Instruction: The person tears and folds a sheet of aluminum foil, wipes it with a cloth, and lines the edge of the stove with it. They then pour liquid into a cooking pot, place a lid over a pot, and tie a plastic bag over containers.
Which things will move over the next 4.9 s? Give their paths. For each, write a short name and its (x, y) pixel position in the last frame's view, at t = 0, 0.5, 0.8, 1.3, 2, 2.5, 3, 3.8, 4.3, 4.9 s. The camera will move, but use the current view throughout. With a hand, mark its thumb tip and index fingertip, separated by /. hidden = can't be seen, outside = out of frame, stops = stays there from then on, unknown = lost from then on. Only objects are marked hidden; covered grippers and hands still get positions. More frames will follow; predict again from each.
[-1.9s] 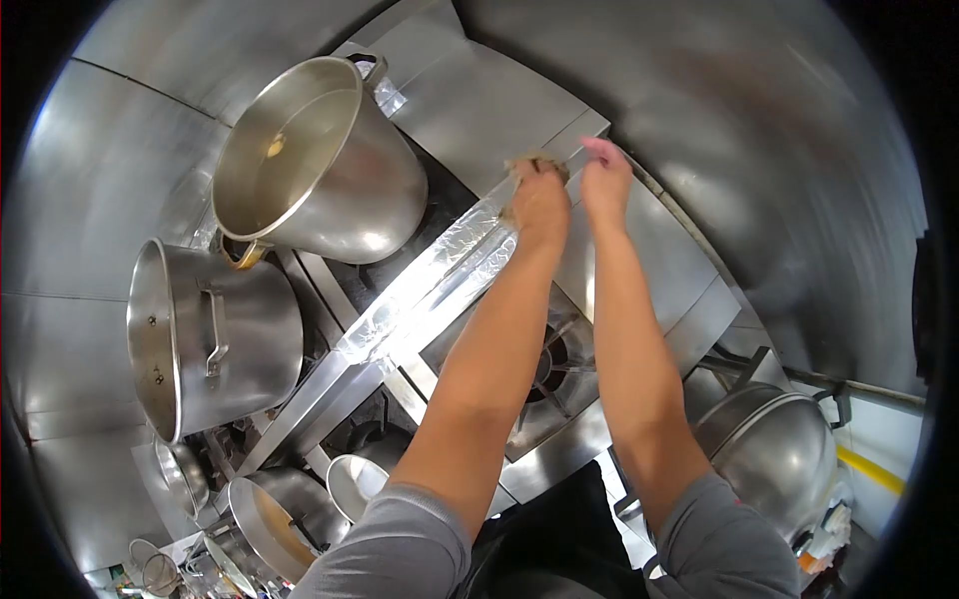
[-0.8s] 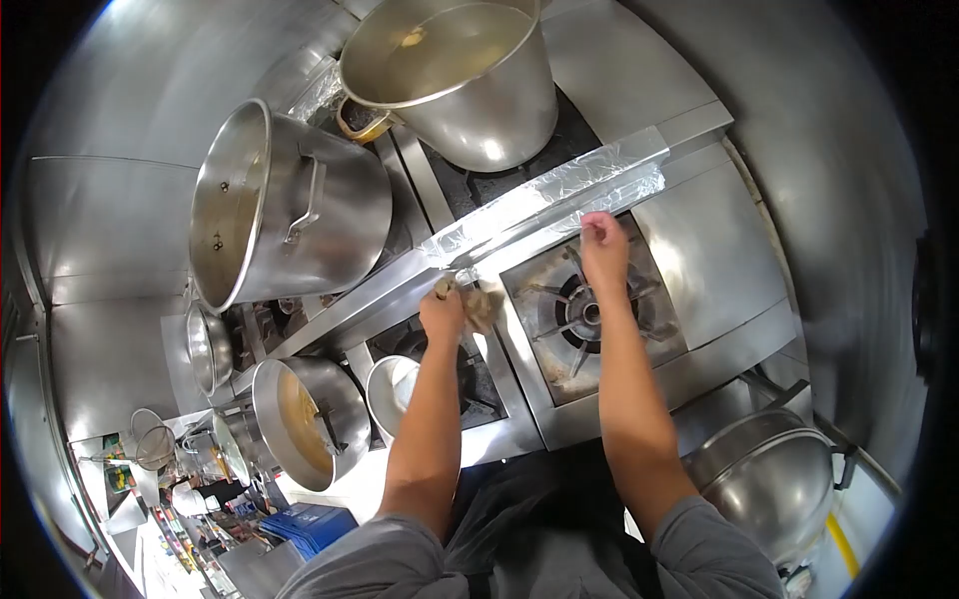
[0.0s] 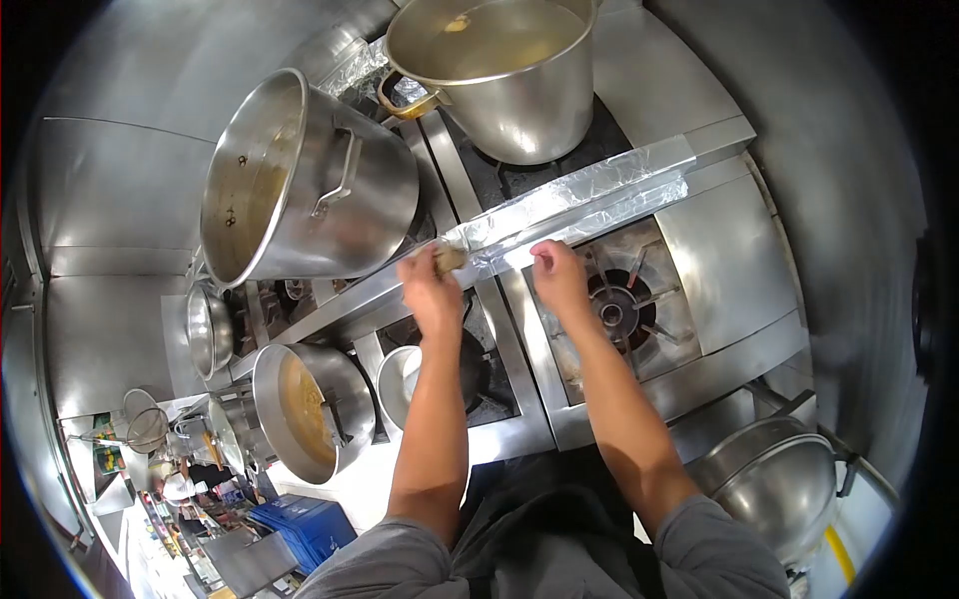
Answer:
brown cloth: (447, 259) (507, 287) (541, 288) (719, 188) (355, 448) (365, 479) (373, 496) (367, 517) (250, 401) (244, 434)
wide steel pot with black handles: (312, 412) (312, 412) (312, 412) (312, 412) (314, 405) (317, 419) (319, 436) (271, 484) (311, 445) (320, 463)
left hand: (445, 268)/(437, 242) (488, 288)/(486, 272) (548, 315)/(534, 278) (448, 503)/(448, 484) (238, 409)/(236, 403) (249, 389)/(251, 386) (257, 391)/(256, 387) (270, 487)/(251, 463) (250, 410)/(247, 405) (241, 430)/(248, 422)
right hand: (538, 253)/(537, 247) (549, 261)/(549, 256) (551, 281)/(545, 273) (693, 193)/(699, 179) (339, 419)/(342, 427) (351, 461)/(360, 458) (365, 475)/(369, 482) (353, 498)/(365, 500) (361, 460)/(368, 462) (366, 482)/(373, 492)

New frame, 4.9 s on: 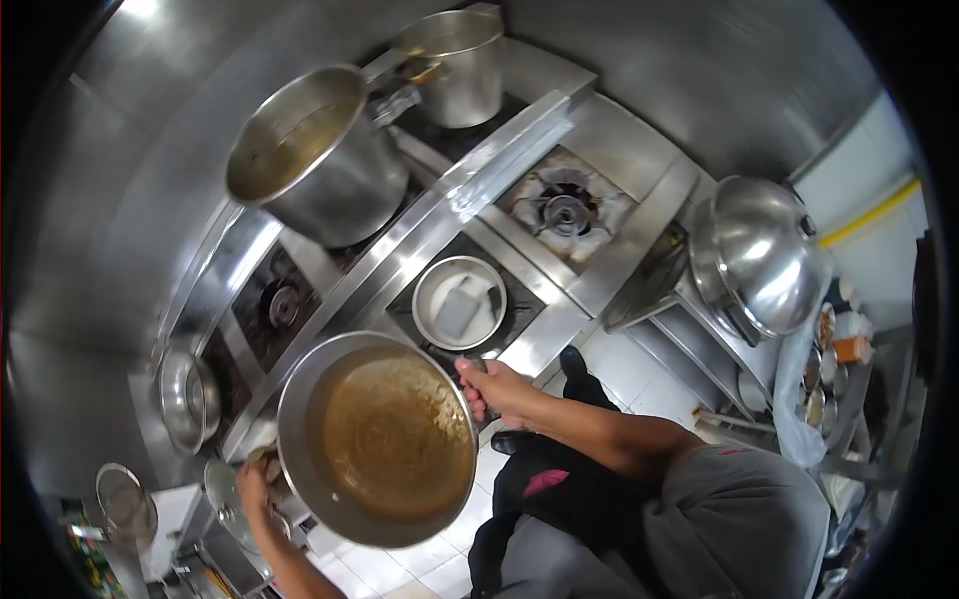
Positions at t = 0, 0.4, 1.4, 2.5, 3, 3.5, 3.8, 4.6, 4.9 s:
brown cloth: (265, 466) (260, 435) (472, 188) (734, 351) (621, 418) (603, 469) (585, 540) (559, 590) outside
wide steel pot with black handles: (378, 439) (473, 334) (577, 170) (574, 182) stops
left hand: (261, 458)/(266, 451) (246, 410)/(254, 402) (477, 169)/(480, 171) (733, 323)/(733, 331) (628, 405)/(622, 410) (602, 481)/(592, 475) (598, 548)/(598, 548) (553, 589)/(559, 583) outside
right hand: (460, 356)/(468, 378) (594, 156)/(598, 188) (643, 105)/(652, 120) (800, 191)/(802, 199) (849, 208)/(834, 202) (700, 421)/(698, 420) (736, 412)/(743, 397) (605, 443)/(605, 439) (539, 484)/(545, 481)

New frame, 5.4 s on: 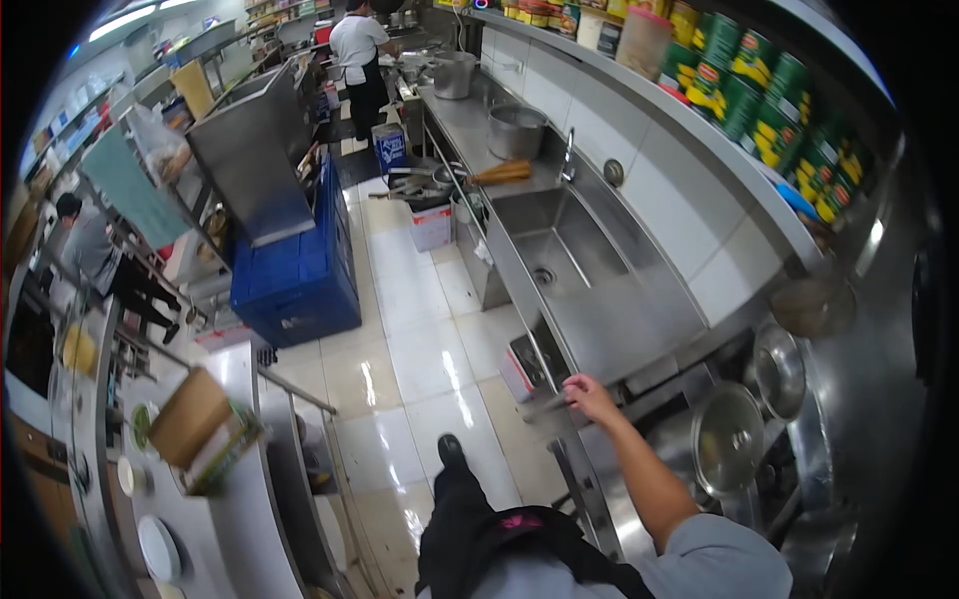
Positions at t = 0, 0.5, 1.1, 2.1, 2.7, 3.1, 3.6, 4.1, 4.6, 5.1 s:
brown cloth: (417, 442) (393, 291) (463, 106) (496, 81) (500, 112) (553, 242) (654, 516) outside outside outside
small steel stockpot with loop handles: (515, 133) (515, 133) (515, 133) (517, 109) (509, 154) (533, 317) (585, 581) outside outside outside
left hand: (403, 585)/(401, 589) (395, 283)/(397, 294) (465, 96)/(469, 99) (509, 75)/(511, 79) (518, 106)/(521, 113) (581, 241)/(582, 258) (679, 526)/(672, 541) outside outside outside
right hand: (567, 389)/(564, 387) (558, 295)/(554, 299) (538, 126)/(536, 132) (540, 107)/(537, 109) (506, 147)/(508, 154) (485, 338)/(478, 355) outside outside unknown

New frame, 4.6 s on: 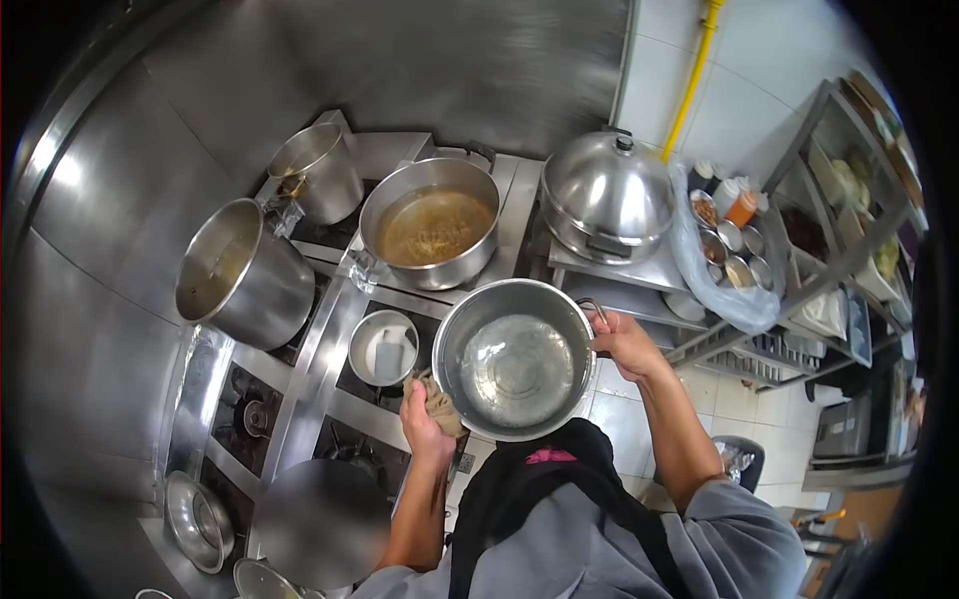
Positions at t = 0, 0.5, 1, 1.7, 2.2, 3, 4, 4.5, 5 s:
brown cloth: (439, 406) (413, 314) (386, 284) (378, 261) (365, 247) (368, 228) (386, 266) (457, 482) outside
small steel stockpot with loop handles: (514, 359) (477, 260) (461, 239) (458, 237) (453, 233) (451, 228) (466, 265) (486, 406) outside
left hand: (414, 380)/(428, 370) (389, 293)/(403, 289) (372, 265)/(386, 265) (371, 244)/(385, 247) (366, 232)/(380, 239) (372, 217)/(388, 224) (382, 239)/(396, 246) (420, 468)/(426, 461) outside
right hand: (588, 344)/(581, 324) (532, 230)/(534, 223) (506, 200)/(507, 205) (504, 202)/(508, 206) (503, 187)/(506, 193) (505, 183)/(504, 188) (524, 225)/(525, 231) (535, 320)/(519, 325) outside

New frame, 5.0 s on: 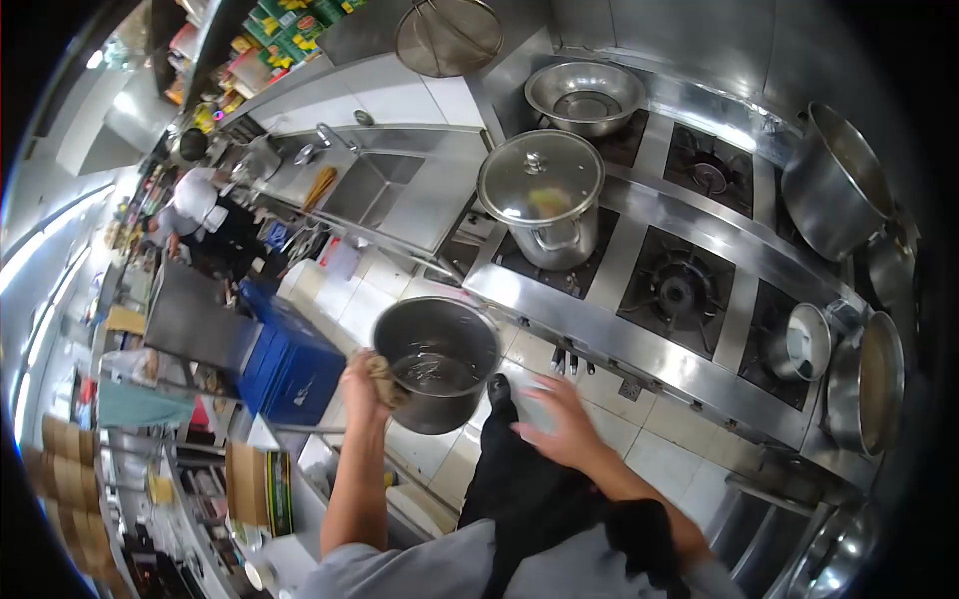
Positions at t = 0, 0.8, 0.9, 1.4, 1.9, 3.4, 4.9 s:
brown cloth: (384, 382) (338, 153) (323, 148) (486, 300) (678, 491) (664, 385) (837, 207)
small steel stockpot with loop handles: (435, 361) (294, 181) (285, 175) (445, 281) (680, 517) (730, 559) (730, 559)
flat steel pot lid: hidden hidden hidden hidden hidden (700, 393) (867, 180)
left hand: (366, 347)/(374, 347) (339, 151)/(336, 153) (324, 149)/(320, 152) (443, 256)/(443, 243) (677, 495)/(672, 489) (672, 380)/(673, 379) (843, 178)/(842, 175)
right hand: (524, 425)/(529, 388) (332, 189)/(319, 203) (324, 183)/(311, 196) (408, 342)/(418, 331) (644, 537)/(646, 535) (695, 541)/(694, 541) (737, 552)/(730, 555)

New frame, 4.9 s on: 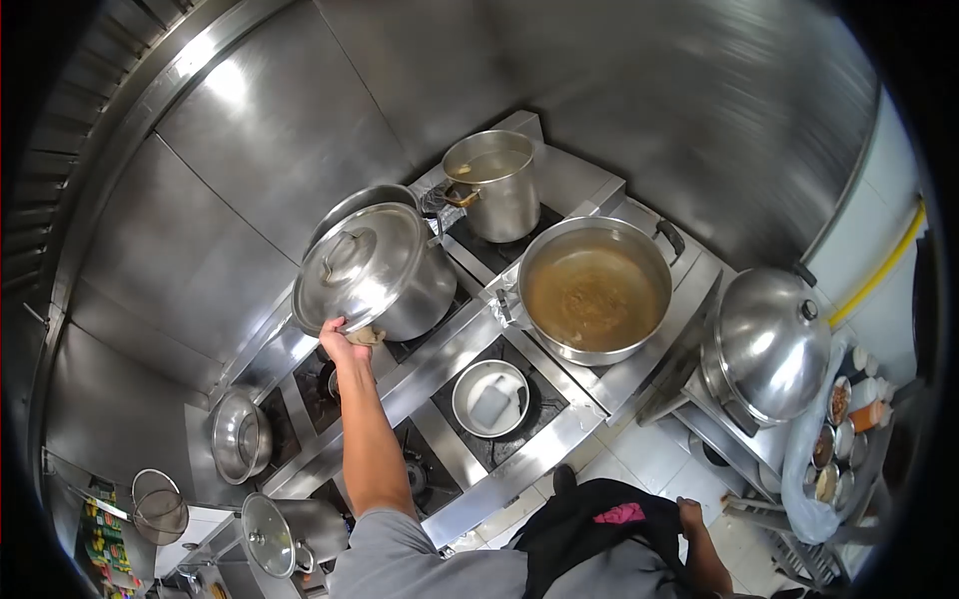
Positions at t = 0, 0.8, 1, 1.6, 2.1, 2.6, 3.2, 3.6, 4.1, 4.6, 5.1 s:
brown cloth: (364, 335) (326, 359) (566, 442) (730, 428) (556, 290) (487, 274) (486, 264) (640, 327) (787, 399) (787, 399) hidden
steel steamer with domed lid: (767, 347) (767, 347) (767, 347) (766, 340) (658, 250) (603, 263) (603, 263) (641, 262) (641, 262) hidden hidden
flat steel pot lid: (357, 270) (378, 233) (378, 233) (378, 233) (378, 233) (378, 233) (378, 233) hidden hidden hidden hidden
clear plastic bag: (812, 464) (812, 464) (812, 464) (812, 464) (812, 464) (812, 464) (812, 464) (812, 464) (812, 464) (871, 459) (834, 466)
left hand: (340, 314)/(342, 307) (318, 309)/(325, 334) (580, 416)/(577, 415) (723, 393)/(723, 401) (546, 235)/(548, 249) (495, 240)/(494, 249) (498, 233)/(496, 241) (574, 226)/(561, 223) (795, 394)/(794, 380) (887, 325)/(880, 328) (858, 331)/(855, 327)
right hand: (678, 494)/(675, 503) (711, 405)/(705, 400) (830, 283)/(825, 292) (815, 256)/(816, 275) (741, 180)/(734, 202) (696, 218)/(693, 243) (703, 230)/(695, 253) (746, 307)/(735, 321) (816, 543)/(810, 539) unknown

